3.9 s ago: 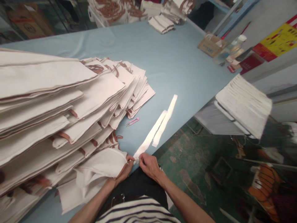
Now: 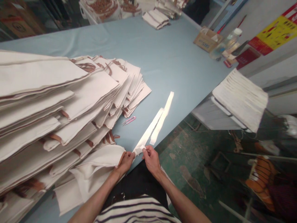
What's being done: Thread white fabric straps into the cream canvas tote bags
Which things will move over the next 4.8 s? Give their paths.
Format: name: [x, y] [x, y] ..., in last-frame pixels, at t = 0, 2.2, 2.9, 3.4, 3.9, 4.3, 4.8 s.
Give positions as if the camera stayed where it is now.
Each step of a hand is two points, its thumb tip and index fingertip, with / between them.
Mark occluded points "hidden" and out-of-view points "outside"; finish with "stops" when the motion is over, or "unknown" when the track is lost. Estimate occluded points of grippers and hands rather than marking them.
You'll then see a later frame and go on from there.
cream canvas tote bag with brown lining: [97, 166] [94, 162] [94, 162] [132, 164] [121, 179] [112, 192] [107, 195]
white fabric strap: [147, 135] [162, 91] hidden hidden outside [60, 214] hidden
left hand: [137, 155]/[134, 154] [133, 156]/[128, 164] [98, 177]/[104, 177] unknown
right hand: [142, 148]/[142, 151] [167, 73]/[165, 81] unknown

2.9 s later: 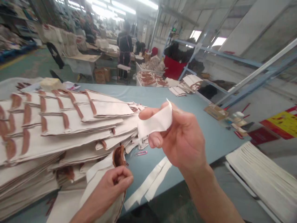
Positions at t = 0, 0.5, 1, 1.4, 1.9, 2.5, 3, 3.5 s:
cream canvas tote bag with brown lining: [103, 177] [135, 197] [121, 209] [107, 221] [103, 220] outside outside outside
white fabric strap: [155, 122] [115, 182] [106, 194] [111, 185] [92, 205] outside outside [102, 188]
left hand: [134, 174]/[129, 182] [98, 186]/[120, 173] unknown
right hand: [166, 107]/[163, 121] [152, 144]/[135, 159] [159, 156]/[154, 162] [149, 172]/[147, 182] [140, 175]/[137, 176] outside outside [90, 180]/[97, 179]

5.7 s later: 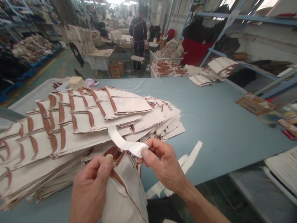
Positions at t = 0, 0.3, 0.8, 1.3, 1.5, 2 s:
cream canvas tote bag with brown lining: [124, 192] [132, 205] [136, 208] [139, 214] [135, 216] [130, 214]
white fabric strap: [126, 144] [129, 151] [133, 154] [134, 152] stops
left hand: [117, 156]/[114, 170] [129, 166]/[128, 160] [132, 164]/[137, 164] [141, 173]/[143, 170] [141, 175]/[141, 169] [133, 167]/[139, 170]
right hand: [140, 152]/[140, 160] [135, 161]/[135, 170] [136, 164]/[133, 177] [137, 163]/[144, 173] [137, 164]/[141, 175] [133, 166]/[134, 178]

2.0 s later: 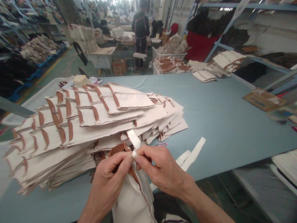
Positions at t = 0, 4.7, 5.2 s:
cream canvas tote bag with brown lining: [132, 197] [102, 178] [102, 178]
white fabric strap: [135, 142] [105, 186] [123, 167]
right hand: [135, 156]/[136, 167] [120, 152]/[118, 158] [135, 130]/[128, 137]

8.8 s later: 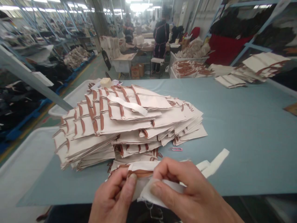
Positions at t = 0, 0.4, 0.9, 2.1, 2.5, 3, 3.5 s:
cream canvas tote bag with brown lining: hidden [135, 190] [144, 193] [142, 179] [141, 180] [140, 188] [134, 187]
white fabric strap: [160, 191] [147, 179] [147, 175] [147, 165] [147, 168] [151, 190] [149, 191]
right hand: [150, 180]/[158, 192] [141, 174]/[149, 184] [142, 173]/[149, 177] [139, 163]/[146, 169] [136, 165]/[145, 171] [134, 174]/[144, 178] [136, 169]/[146, 175]

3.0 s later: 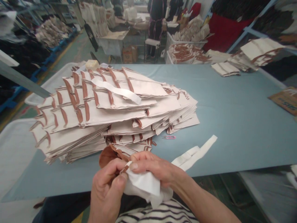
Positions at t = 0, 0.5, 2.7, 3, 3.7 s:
cream canvas tote bag with brown lining: [132, 183] [126, 182] [127, 174] [128, 176] [119, 182]
white fabric strap: [145, 185] [142, 185] [134, 188] [134, 188] [131, 196]
left hand: [126, 170]/[129, 181] [125, 166]/[126, 177] [111, 168]/[133, 163] unknown
right hand: [125, 171]/[137, 171] [128, 164]/[139, 169] [137, 160]/[131, 172] [121, 172]/[140, 167] [120, 181]/[137, 180]

